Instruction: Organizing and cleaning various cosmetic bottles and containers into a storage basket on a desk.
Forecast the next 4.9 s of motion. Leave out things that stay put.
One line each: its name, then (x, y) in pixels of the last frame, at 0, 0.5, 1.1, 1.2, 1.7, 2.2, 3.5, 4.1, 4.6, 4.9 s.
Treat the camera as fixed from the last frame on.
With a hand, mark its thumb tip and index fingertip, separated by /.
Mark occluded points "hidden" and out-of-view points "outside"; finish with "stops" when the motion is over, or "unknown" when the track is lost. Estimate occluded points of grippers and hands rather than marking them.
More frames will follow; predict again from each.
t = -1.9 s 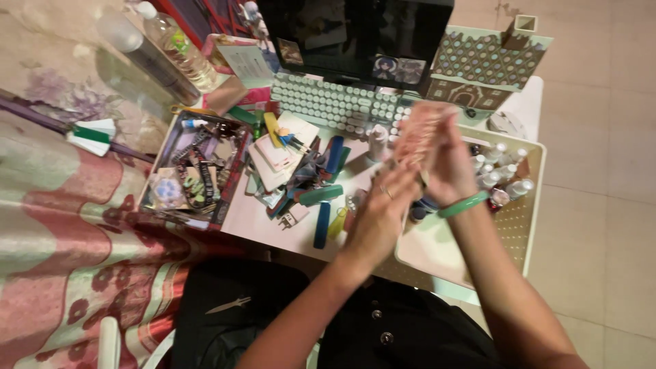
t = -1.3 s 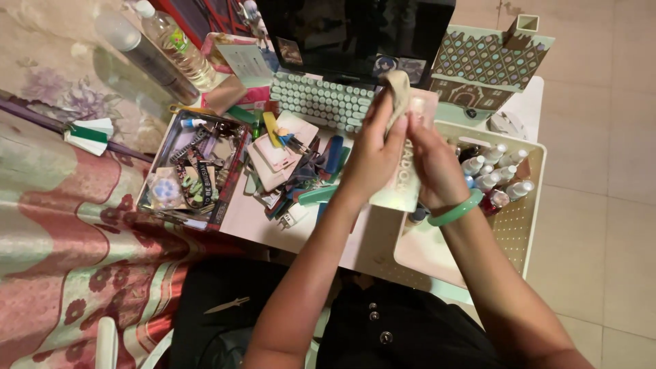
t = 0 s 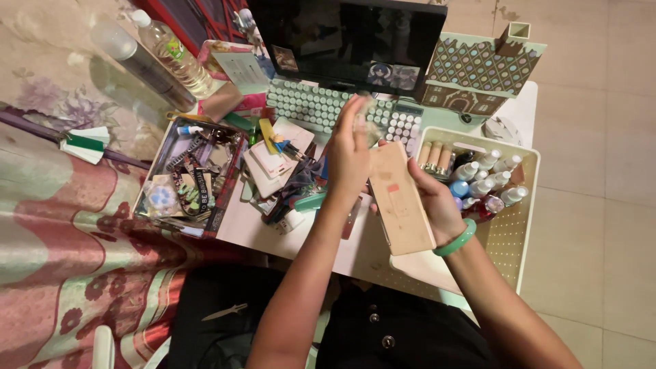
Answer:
pink eyeshadow palette: (400, 198) (441, 153) (428, 234) (424, 246) (418, 249) (418, 254) (422, 265) stops
beige cleaning cloth: (366, 121) (435, 185) (367, 173) (376, 178) (377, 205) (379, 227) (399, 225) (401, 223) (369, 217) (281, 205)
left hand: (363, 125)/(362, 98) (419, 208)/(431, 185) (361, 177)/(370, 165) (371, 178)/(380, 166) (421, 236)/(430, 215) (415, 238)/(415, 237) (403, 231)/(407, 213) (407, 229)/(410, 216) (364, 199)/(367, 187) (266, 178)/(278, 173)
right hand: (413, 160)/(378, 159) (474, 131)/(449, 131) (427, 254)/(423, 207) (423, 268)/(418, 220) (415, 268)/(421, 223) (419, 266)/(428, 240) (436, 261)/(437, 246) (437, 261)/(437, 251) (446, 256)/(440, 250) (369, 202)/(367, 212)

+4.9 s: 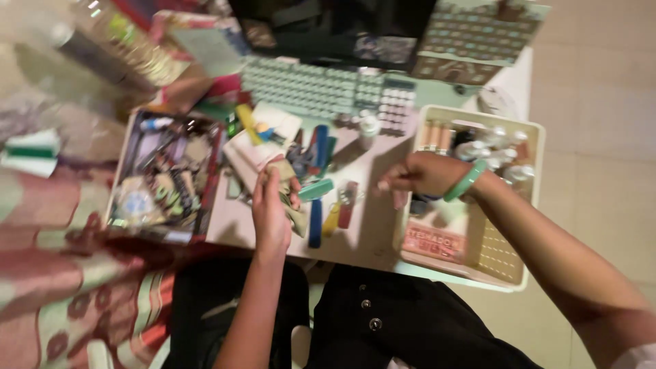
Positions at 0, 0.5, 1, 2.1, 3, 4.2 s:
beige cleaning cloth: (290, 197) (185, 237) (188, 252) (152, 210) (278, 122) (385, 131)
flat purple eyelash case: (159, 139) (159, 139) (159, 139) (182, 114) (339, 157) (452, 129)
left hand: (272, 170)/(284, 162) (160, 235)/(170, 218) (158, 254)/(170, 236) (111, 222)/(120, 192) (254, 94)/(258, 71) (408, 182)/(433, 173)
right hand: (384, 190)/(380, 199) (213, 181)/(205, 175) (203, 145)/(202, 146) (200, 106)/(204, 104) (374, 157)/(365, 146) (469, 150)/(460, 145)

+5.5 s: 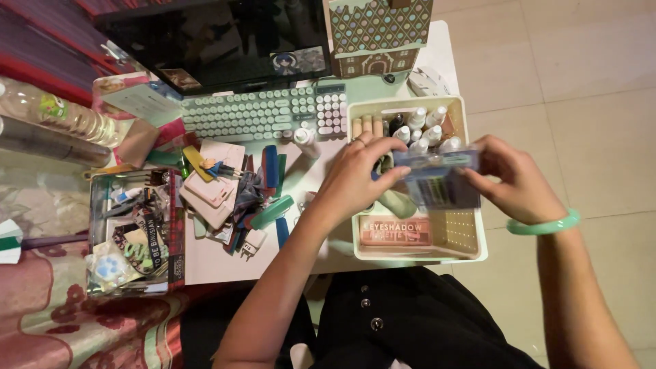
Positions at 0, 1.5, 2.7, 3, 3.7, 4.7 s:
beige cleaning cloth: (387, 184) (328, 178) (223, 224) (198, 264) hidden (160, 235)
flat purple eyelash case: (439, 177) (459, 183) (457, 188) stops
bundle of card packets and green-black lanyard: (123, 254) (123, 254) (123, 254) (123, 254) (145, 275) (201, 166)
left hand: (406, 174)/(402, 156) (334, 161)/(332, 151) (201, 222)/(190, 200) (164, 277)/(169, 270) (153, 277)/(137, 297) (165, 225)/(148, 226)
right hand: (459, 177)/(464, 165) (469, 194)/(481, 165) (245, 232)/(232, 209) (205, 259)/(202, 247) (152, 262)/(143, 243) (201, 147)/(203, 148)

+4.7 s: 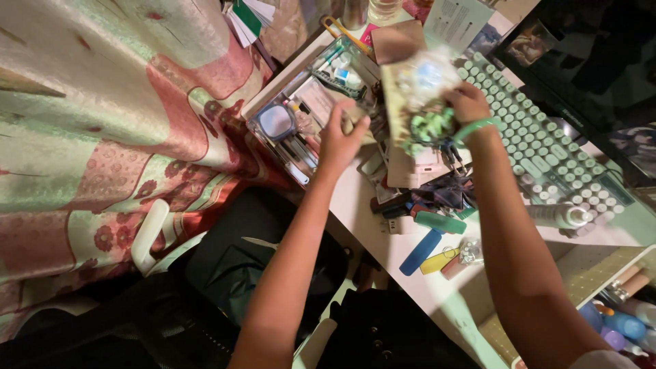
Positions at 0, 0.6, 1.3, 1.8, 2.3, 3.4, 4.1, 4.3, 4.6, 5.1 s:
beige cleaning cloth: (352, 121) (297, 183) (275, 165) hidden hidden outside outside outside outside outside
bundle of card packets and green-black lanyard: (422, 103) (454, 100) stops
blue rounded-square compact: (275, 120) (275, 120) (292, 111) (435, 125) (602, 281) hidden outside outside outside outside
left hand: (367, 121)/(353, 103) (285, 164)/(289, 171) (252, 163)/(250, 155) (484, 170)/(513, 140) (621, 212)/(647, 207) outside outside outside outside outside
right hand: (444, 92)/(443, 93) (327, 105)/(333, 75) (290, 136)/(298, 90) (429, 160)/(450, 126) (534, 280)/(616, 243) outside (618, 365)/(627, 360) outside outside outside

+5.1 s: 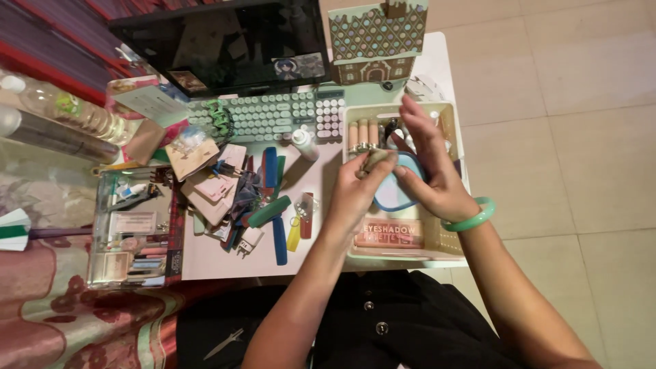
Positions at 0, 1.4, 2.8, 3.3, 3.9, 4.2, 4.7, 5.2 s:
beige cleaning cloth: (375, 161) (369, 143) (308, 188) (312, 190) (315, 192) (316, 194) (330, 195) (332, 195)
blue rounded-square compact: (396, 184) (410, 150) (388, 202) (398, 200) (380, 204) (386, 201) stops
left hand: (392, 160)/(395, 155) (367, 138)/(369, 121) (301, 178)/(312, 171) (307, 181)/(317, 175) (312, 182)/(323, 178) (314, 184)/(325, 181) (331, 189)/(340, 185) (333, 189)/(341, 186)
right hand: (397, 168)/(405, 116) (433, 124)/(398, 131) (405, 197)/(403, 187) (414, 209)/(422, 193) (384, 228)/(386, 208) (400, 221)/(401, 193) (403, 214)/(400, 189) (395, 216)/(395, 197)

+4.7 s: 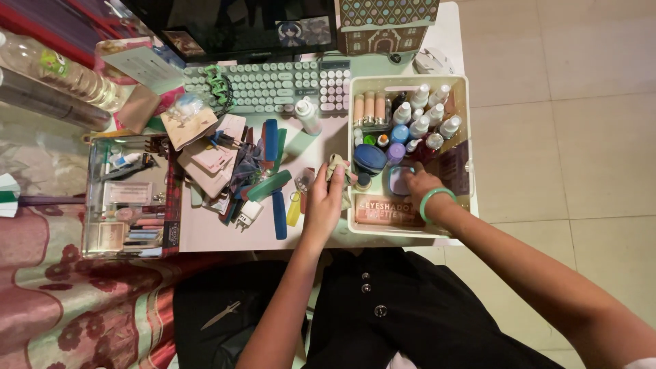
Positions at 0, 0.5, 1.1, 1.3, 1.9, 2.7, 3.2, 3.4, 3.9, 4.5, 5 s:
beige cleaning cloth: (338, 174) (340, 174) (322, 175) (280, 173) (190, 224) (156, 296) (165, 214) (170, 172) (148, 122) (253, 131) (344, 100)
blue rounded-square compact: (400, 179) (394, 179) (377, 178) (377, 178) (377, 178) (377, 178) (377, 178) (377, 178) hidden hidden hidden
small clear pink eyelash box: (127, 193) (127, 193) (127, 193) (127, 193) (127, 193) (152, 211) (160, 182) (197, 181) (253, 172) (313, 150) (367, 144)
left hand: (340, 168)/(348, 164) (342, 168)/(349, 165) (324, 168)/(330, 164) (271, 169)/(271, 163) (170, 230)/(170, 220) (135, 308)/(142, 297) (131, 207)/(114, 193) (162, 170)/(154, 168) (146, 126)/(155, 118) (218, 113)/(254, 134) (352, 149)/(338, 130)
right hand: (407, 198)/(406, 172) (399, 199)/(400, 180) (405, 192)/(410, 192) (372, 179)/(376, 196) (189, 228)/(195, 225) (168, 210)/(172, 190) (174, 199)/(166, 195) (206, 183)/(198, 176) (293, 178)/(281, 160) (347, 171)/(333, 150) (373, 168)/(375, 158)

